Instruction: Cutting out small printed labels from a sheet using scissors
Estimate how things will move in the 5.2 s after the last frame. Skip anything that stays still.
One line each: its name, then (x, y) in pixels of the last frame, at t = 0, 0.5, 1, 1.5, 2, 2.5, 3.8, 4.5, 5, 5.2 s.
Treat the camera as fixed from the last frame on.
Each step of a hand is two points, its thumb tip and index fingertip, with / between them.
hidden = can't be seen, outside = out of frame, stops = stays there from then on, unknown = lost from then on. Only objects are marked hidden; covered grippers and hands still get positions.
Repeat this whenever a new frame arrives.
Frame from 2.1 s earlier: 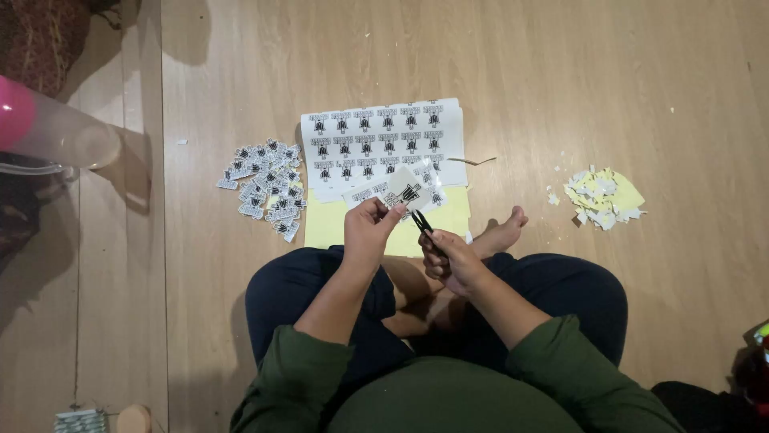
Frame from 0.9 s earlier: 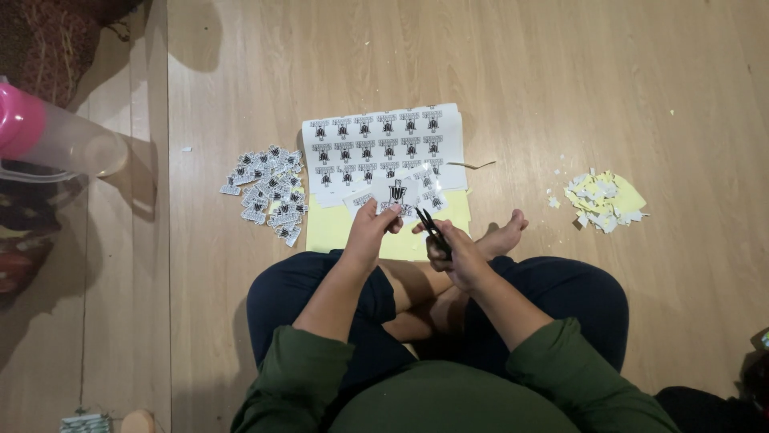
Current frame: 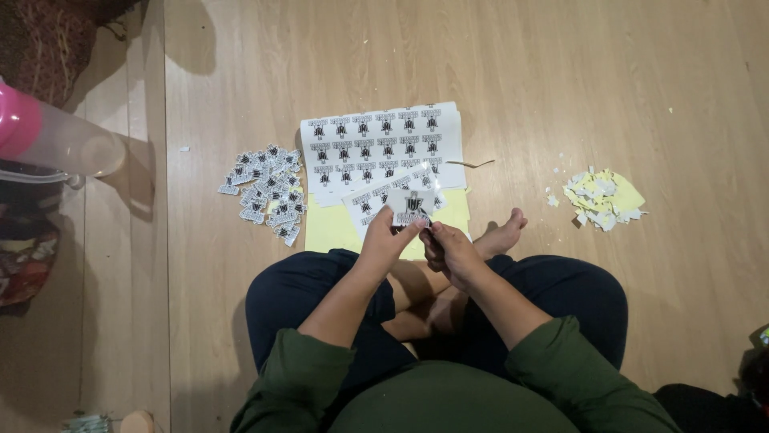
left hand: (423, 224)/(410, 217) (412, 224)/(405, 210) stops

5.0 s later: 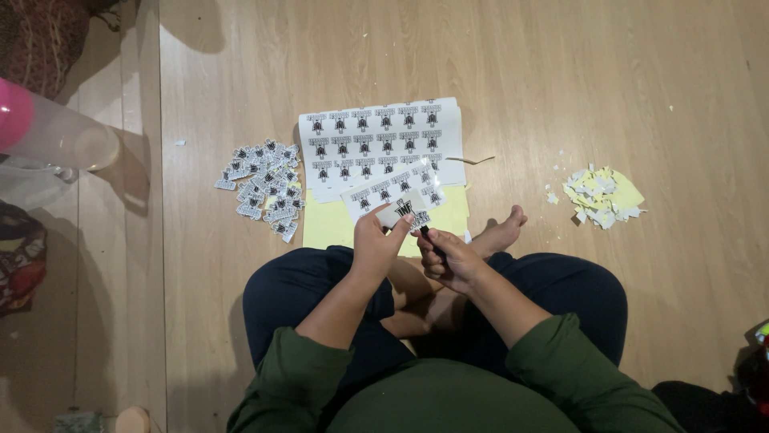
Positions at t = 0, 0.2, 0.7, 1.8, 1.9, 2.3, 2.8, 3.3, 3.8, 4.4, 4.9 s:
small printed label piece: (405, 210) (404, 210) (410, 212) (417, 219) (419, 220) (421, 218) (415, 218) (410, 223) stops
left hand: (407, 219)/(407, 225) (409, 219)/(408, 222) (418, 220)/(408, 214) (414, 216)/(403, 233) (420, 221)/(402, 240) (423, 220)/(405, 240) (403, 209)/(401, 221) stops

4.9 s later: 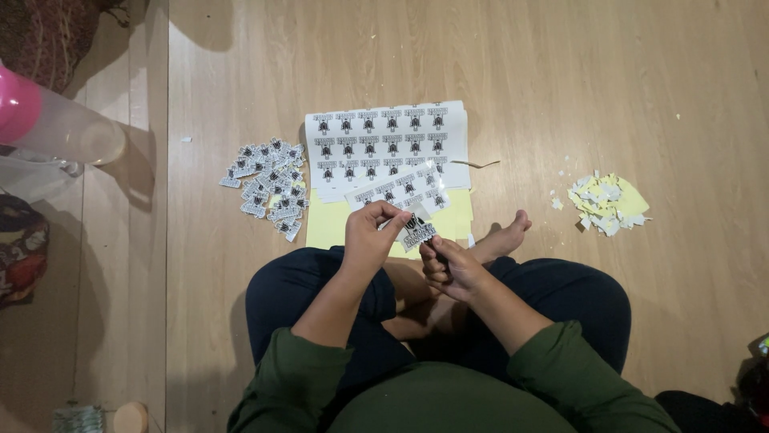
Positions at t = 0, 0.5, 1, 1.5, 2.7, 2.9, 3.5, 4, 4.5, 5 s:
left hand: (409, 216)/(403, 219) (408, 215)/(404, 220) (409, 217)/(403, 220) (409, 217)/(404, 221) (413, 218)/(407, 226) (414, 218)/(410, 226) (412, 217)/(409, 224) (413, 218)/(408, 226) (417, 221)/(415, 228) (419, 219)/(415, 228)

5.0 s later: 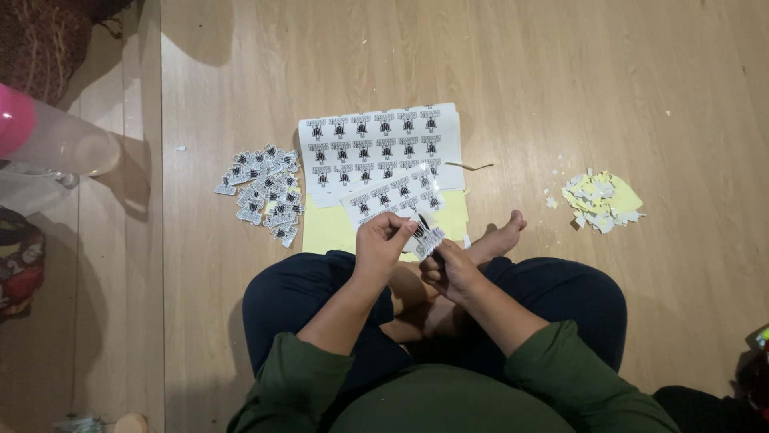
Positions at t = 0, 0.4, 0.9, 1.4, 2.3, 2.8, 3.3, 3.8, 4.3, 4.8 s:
black thread snips (scissors): (434, 243) (435, 240) (445, 221) (433, 225) (451, 221) (433, 235) stops
small printed label piece: (424, 237) (425, 242) (423, 249) (411, 254) (419, 213) (402, 212) stops
left hand: (416, 222)/(412, 231) (417, 230)/(412, 236) (423, 239)/(408, 240) (423, 243)/(411, 234) (422, 227)/(422, 221) (413, 215)/(408, 218) (413, 219)/(395, 234) (411, 220)/(396, 232) (413, 221)/(396, 232) (415, 220)/(390, 233)
right hand: (435, 236)/(437, 251) (435, 234)/(436, 249) (451, 213)/(431, 218) (428, 238)/(426, 236) (457, 212)/(442, 225) (440, 233)/(427, 241) stops

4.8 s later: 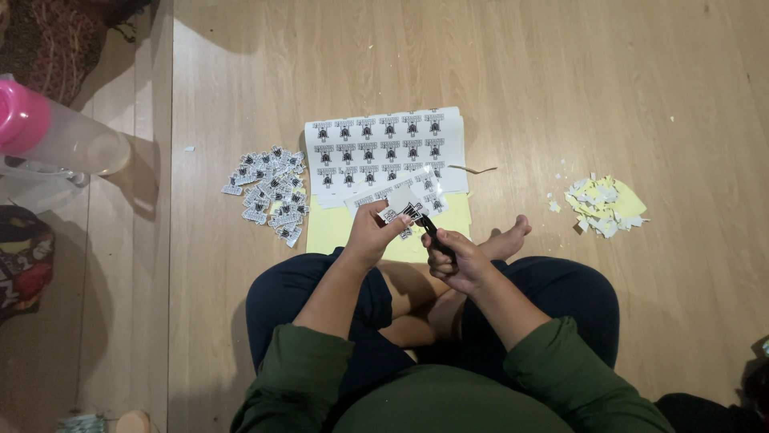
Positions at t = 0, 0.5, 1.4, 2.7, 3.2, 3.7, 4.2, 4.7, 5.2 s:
left hand: (414, 212)/(390, 225) (413, 215)/(391, 227) (416, 215)/(390, 227) (415, 215)/(390, 228) (415, 213)/(390, 227) (415, 214)/(388, 227) (418, 214)/(392, 226) (416, 216)/(394, 227) (408, 219)/(399, 210)

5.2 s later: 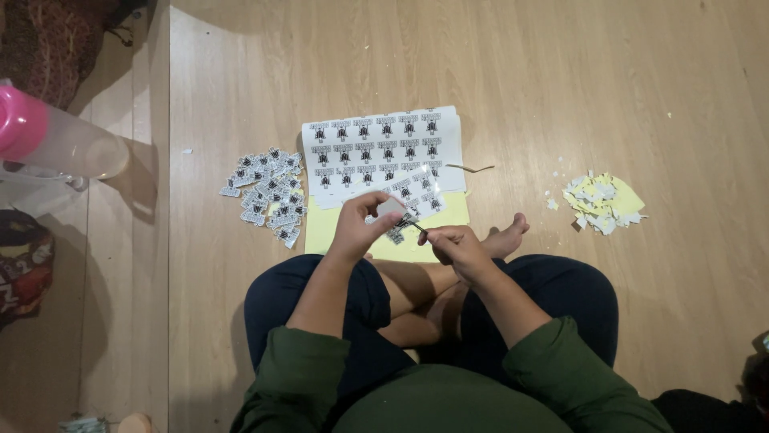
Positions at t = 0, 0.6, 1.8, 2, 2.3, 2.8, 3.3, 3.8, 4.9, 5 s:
black thread snips (scissors): (423, 231) (424, 232) (426, 235) (430, 234) (435, 235) (442, 246) stops
small printed label piece: (395, 219) (396, 222) (400, 221) (405, 222) (411, 224) (427, 231) stops
left hand: (405, 219)/(396, 211) (403, 220)/(395, 226) (407, 220)/(404, 219) (414, 221)/(405, 223) (408, 212)/(405, 222) (417, 227)/(415, 236) stops
right hand: (431, 233)/(423, 240) (430, 232)/(426, 245) (431, 230)/(433, 250) (434, 227)/(436, 247) (439, 223)/(444, 243) (442, 231)/(441, 240) (439, 233)/(443, 244) (439, 233)/(446, 245) stops

